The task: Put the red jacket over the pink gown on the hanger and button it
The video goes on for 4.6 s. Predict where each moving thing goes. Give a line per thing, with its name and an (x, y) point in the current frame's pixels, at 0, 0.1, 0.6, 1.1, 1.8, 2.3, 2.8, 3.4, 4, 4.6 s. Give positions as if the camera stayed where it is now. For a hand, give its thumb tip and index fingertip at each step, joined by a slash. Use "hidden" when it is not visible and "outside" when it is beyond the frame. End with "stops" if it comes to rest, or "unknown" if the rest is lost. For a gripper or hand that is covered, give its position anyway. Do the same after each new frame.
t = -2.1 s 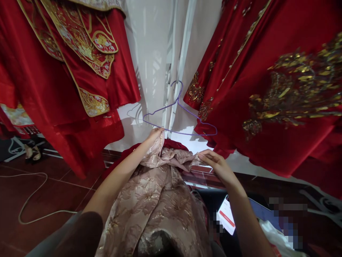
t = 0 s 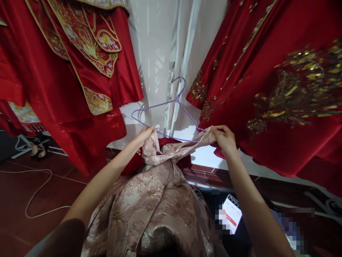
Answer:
red jacket: (165, 142) (165, 142) (165, 142) (165, 142) (165, 142) (165, 142) (165, 142) (128, 160) (133, 134) (149, 139)
left hand: (156, 128)/(156, 132) (158, 128)/(157, 133) (153, 133)/(149, 136) (134, 119)/(133, 124) (151, 111)/(150, 114) (134, 117)/(134, 119) unknown
right hand: (211, 127)/(213, 129) (206, 124)/(207, 126) (202, 116)/(201, 118) (202, 115)/(202, 118) (202, 116)/(202, 119) (201, 116)/(202, 120) (200, 117)/(201, 120) (201, 117)/(202, 120) (199, 117)/(200, 122) (198, 111)/(200, 120)

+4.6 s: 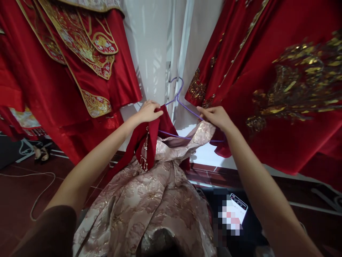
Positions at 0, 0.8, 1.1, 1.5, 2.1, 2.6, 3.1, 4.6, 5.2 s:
purple clothes hanger: (174, 118) (172, 119) (173, 117) (174, 117) (173, 101) stops
pink brocade gown: (151, 196) (151, 207) stops
red jacket: (148, 139) (158, 128) (161, 127) (162, 129) (163, 140) stops
left hand: (162, 113)/(160, 113) (153, 113)/(151, 115) (155, 115)/(153, 116) (156, 118)/(155, 119) (158, 127)/(155, 121) (161, 135)/(161, 130) (160, 141)/(158, 137) (165, 140)/(165, 142) (162, 144)/(168, 146)
right hand: (196, 110)/(199, 118) (187, 111)/(192, 107) (204, 114)/(207, 110) (205, 134)/(207, 128) (170, 130)/(174, 126) (171, 134)/(173, 132) (168, 139)/(168, 135) (167, 139)/(166, 130) (181, 145)/(182, 133)

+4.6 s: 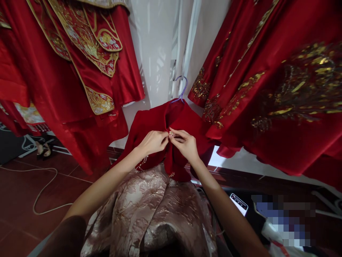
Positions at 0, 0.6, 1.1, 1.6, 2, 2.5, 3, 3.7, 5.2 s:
left hand: (168, 139)/(169, 141) (165, 143)/(171, 145) (159, 144)/(159, 146) (156, 148)/(156, 147) (156, 147)/(156, 141) (157, 143)/(156, 141) (156, 143)/(155, 140) (155, 157)/(156, 150) (149, 158)/(148, 153)
right hand: (171, 138)/(170, 129) (185, 144)/(185, 132) (175, 150)/(175, 143) (162, 150)/(163, 144) (161, 144)/(165, 140) (160, 141)/(164, 140) (160, 142)/(162, 140) (167, 150)/(166, 150) (168, 164)/(170, 159)

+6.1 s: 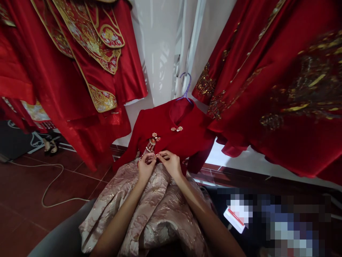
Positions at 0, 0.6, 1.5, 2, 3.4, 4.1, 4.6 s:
red jacket: (170, 137) (169, 137) (170, 137) (169, 137) (175, 138) stops
left hand: (155, 159)/(154, 155) (156, 160)/(155, 157) (156, 159)/(155, 156) (157, 159)/(155, 158) (179, 133)/(179, 130) (181, 131)/(182, 131) (177, 129)/(182, 128)
right hand: (159, 156)/(159, 155) (160, 157)/(158, 155) (163, 157)/(162, 155) (160, 158)/(160, 157) (177, 172)/(183, 167) (181, 156)/(181, 153) (182, 131)/(185, 128)

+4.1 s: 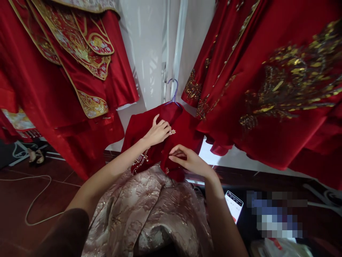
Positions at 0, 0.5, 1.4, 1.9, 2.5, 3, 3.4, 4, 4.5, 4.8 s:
pink brocade gown: (151, 206) (151, 206) (151, 206) (151, 206) (146, 196) (147, 200) (148, 204) (149, 201) stops
red jacket: (164, 143) (162, 143) (161, 144) (164, 123) (160, 136) (160, 143) stops
left hand: (171, 133)/(172, 133) (167, 131)/(173, 130) (162, 126)/(165, 120) (137, 119)/(140, 112) (130, 132)/(129, 132) (139, 133)/(142, 131) (152, 170)/(155, 161) (133, 169)/(140, 161) (144, 134)/(134, 141) (160, 133)/(158, 129)
right hand: (171, 157)/(171, 155) (171, 133)/(174, 130) (173, 111)/(172, 109) (179, 119)/(189, 122) (190, 122)/(193, 132) (203, 135)/(199, 137) (207, 148)/(204, 154) (208, 140)/(204, 142) (210, 136)/(208, 141) (210, 135)/(207, 140)

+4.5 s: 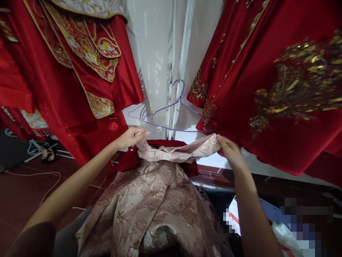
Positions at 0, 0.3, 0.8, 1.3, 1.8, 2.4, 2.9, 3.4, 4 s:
purple clothes hanger: (179, 116) (179, 116) (178, 116) (177, 120) stops
left hand: (149, 135)/(140, 141) (165, 134)/(163, 130) (165, 132)/(164, 127) (158, 129)/(151, 133) (156, 129)/(148, 132) (149, 126)/(151, 128) (130, 125)/(133, 125) (140, 122)/(141, 121) (136, 138)/(135, 132)
right hand: (217, 137)/(214, 143) (216, 136)/(214, 141) (217, 137)/(214, 140) (220, 139)/(217, 141) (223, 134)/(217, 137) (205, 118)/(204, 125) (206, 116)/(206, 124) (204, 117)/(206, 125) (203, 119)/(203, 126)

